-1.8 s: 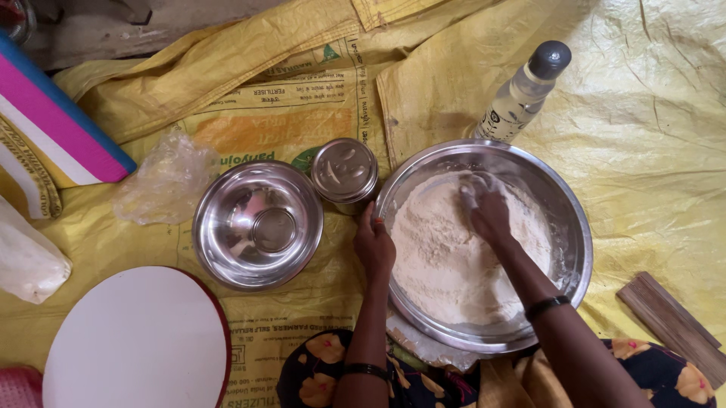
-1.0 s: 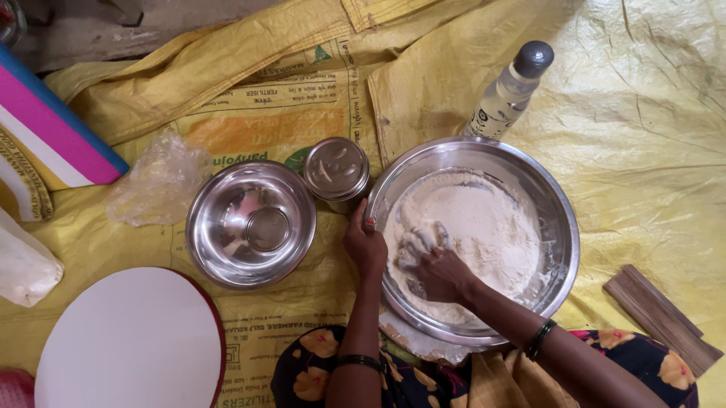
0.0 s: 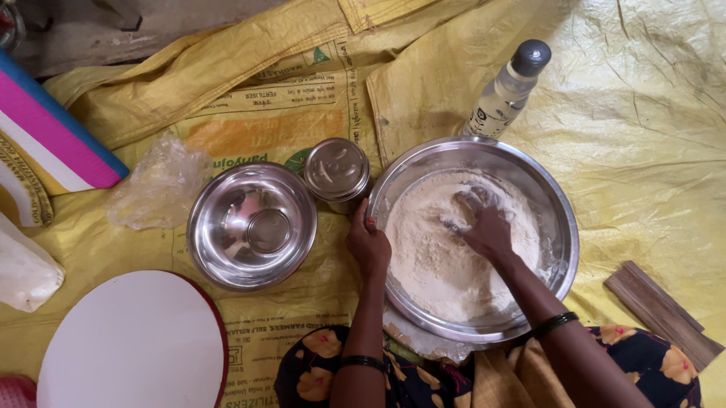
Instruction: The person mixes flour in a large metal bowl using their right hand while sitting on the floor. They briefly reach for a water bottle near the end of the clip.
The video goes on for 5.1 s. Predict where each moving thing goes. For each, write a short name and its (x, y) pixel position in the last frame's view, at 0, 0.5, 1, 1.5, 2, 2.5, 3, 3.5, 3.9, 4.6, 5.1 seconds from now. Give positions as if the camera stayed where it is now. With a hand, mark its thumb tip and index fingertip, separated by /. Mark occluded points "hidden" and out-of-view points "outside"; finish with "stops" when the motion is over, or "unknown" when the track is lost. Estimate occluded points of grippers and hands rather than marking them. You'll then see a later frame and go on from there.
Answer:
right hand: (440, 225)/(458, 196) (425, 265)/(422, 235) (451, 235)/(445, 215) (443, 307)/(434, 255) (434, 258)/(421, 230) (453, 257)/(472, 220) (471, 268)/(474, 246) (425, 212)/(434, 194) (394, 267)/(394, 229) (469, 223)/(466, 209) (479, 180)/(488, 172)

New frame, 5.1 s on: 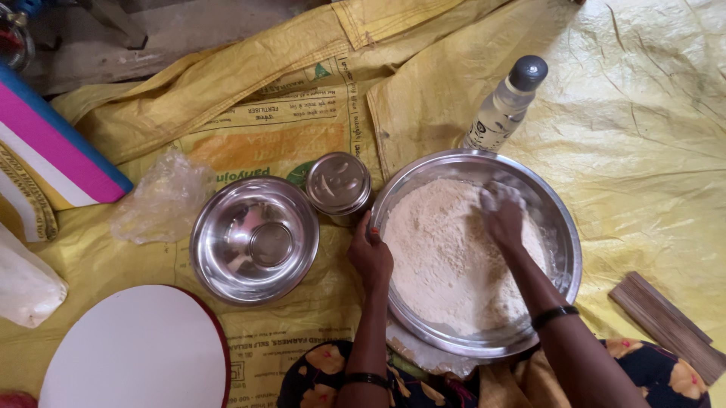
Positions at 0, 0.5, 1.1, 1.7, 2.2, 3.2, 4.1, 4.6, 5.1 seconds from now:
right hand: (479, 191)/(488, 183) (382, 248)/(381, 224) (433, 256)/(424, 247) (431, 318)/(421, 303) (453, 286)/(435, 251) (498, 265)/(501, 235) (441, 277)/(432, 250) (429, 269)/(426, 240) (458, 243)/(443, 230)

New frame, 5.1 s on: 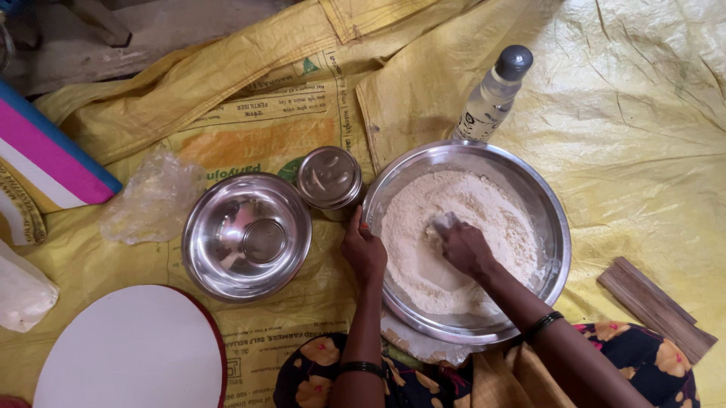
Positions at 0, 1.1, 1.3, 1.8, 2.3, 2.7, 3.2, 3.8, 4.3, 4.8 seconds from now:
right hand: (449, 238)/(434, 225) (482, 230)/(483, 220) (480, 231)/(489, 218) (477, 280)/(487, 255) (463, 240)/(462, 245) (465, 231)/(464, 244) (456, 219)/(470, 208) (445, 247)/(434, 229) (425, 221)/(437, 201) (430, 251)/(425, 231)

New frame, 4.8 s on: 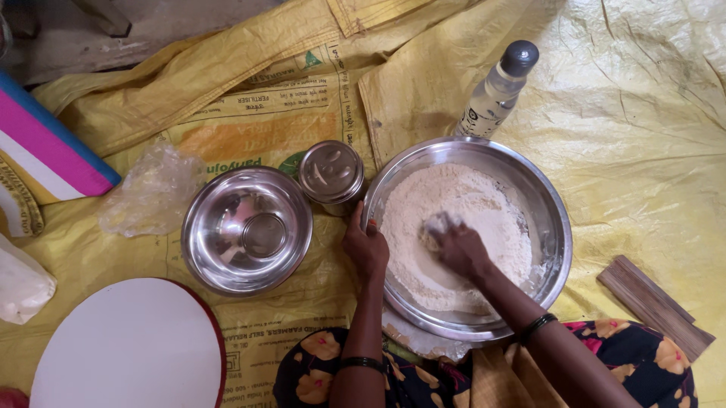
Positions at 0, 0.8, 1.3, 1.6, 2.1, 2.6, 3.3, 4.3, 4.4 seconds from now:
right hand: (431, 246)/(426, 225) (506, 244)/(510, 249) (515, 274)/(505, 252) (477, 267)/(470, 244) (431, 279)/(424, 258) (457, 215)/(466, 203) (467, 220)/(463, 203) (408, 262)/(402, 237) (420, 248)/(410, 226)

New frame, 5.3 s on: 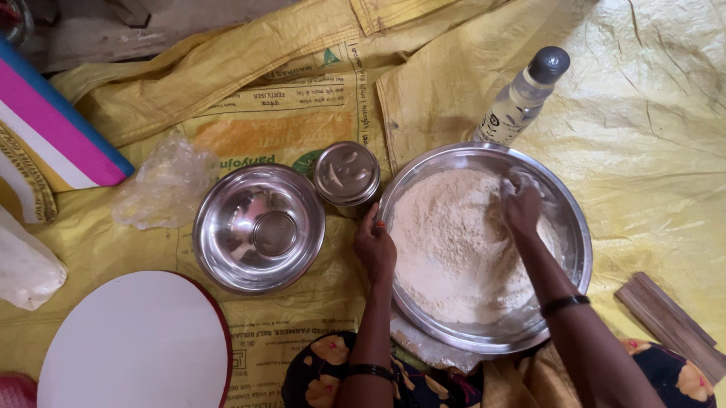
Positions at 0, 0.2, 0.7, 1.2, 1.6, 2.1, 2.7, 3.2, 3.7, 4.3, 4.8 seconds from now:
right hand: (500, 178)/(504, 172) (452, 175)/(453, 171) (399, 270)/(394, 252) (423, 257)/(418, 243) (438, 227)/(439, 225) (398, 262)/(395, 241) (468, 289)/(443, 253) (457, 258)/(452, 229) (479, 264)/(494, 218) (463, 261)/(460, 239) (446, 234)/(461, 209)

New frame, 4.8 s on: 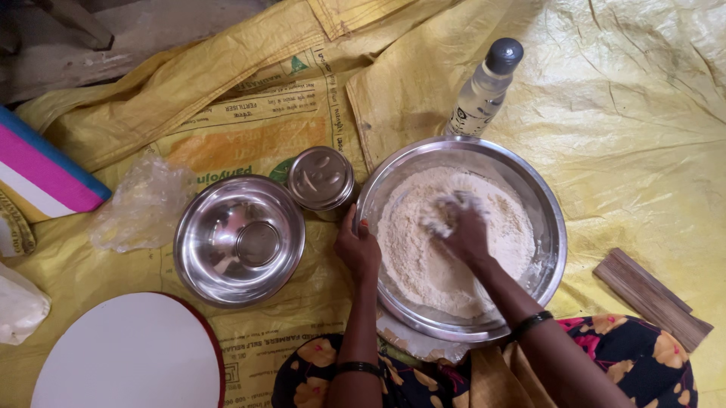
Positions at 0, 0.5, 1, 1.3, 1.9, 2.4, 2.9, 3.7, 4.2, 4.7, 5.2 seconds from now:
right hand: (425, 228)/(438, 203) (441, 244)/(431, 225) (429, 219)/(445, 189) (410, 260)/(404, 236) (444, 245)/(460, 220) (435, 270)/(425, 239) (440, 220)/(450, 199) (414, 268)/(415, 228) (434, 239)/(435, 229) (475, 287)/(481, 222) (455, 245)/(465, 219)

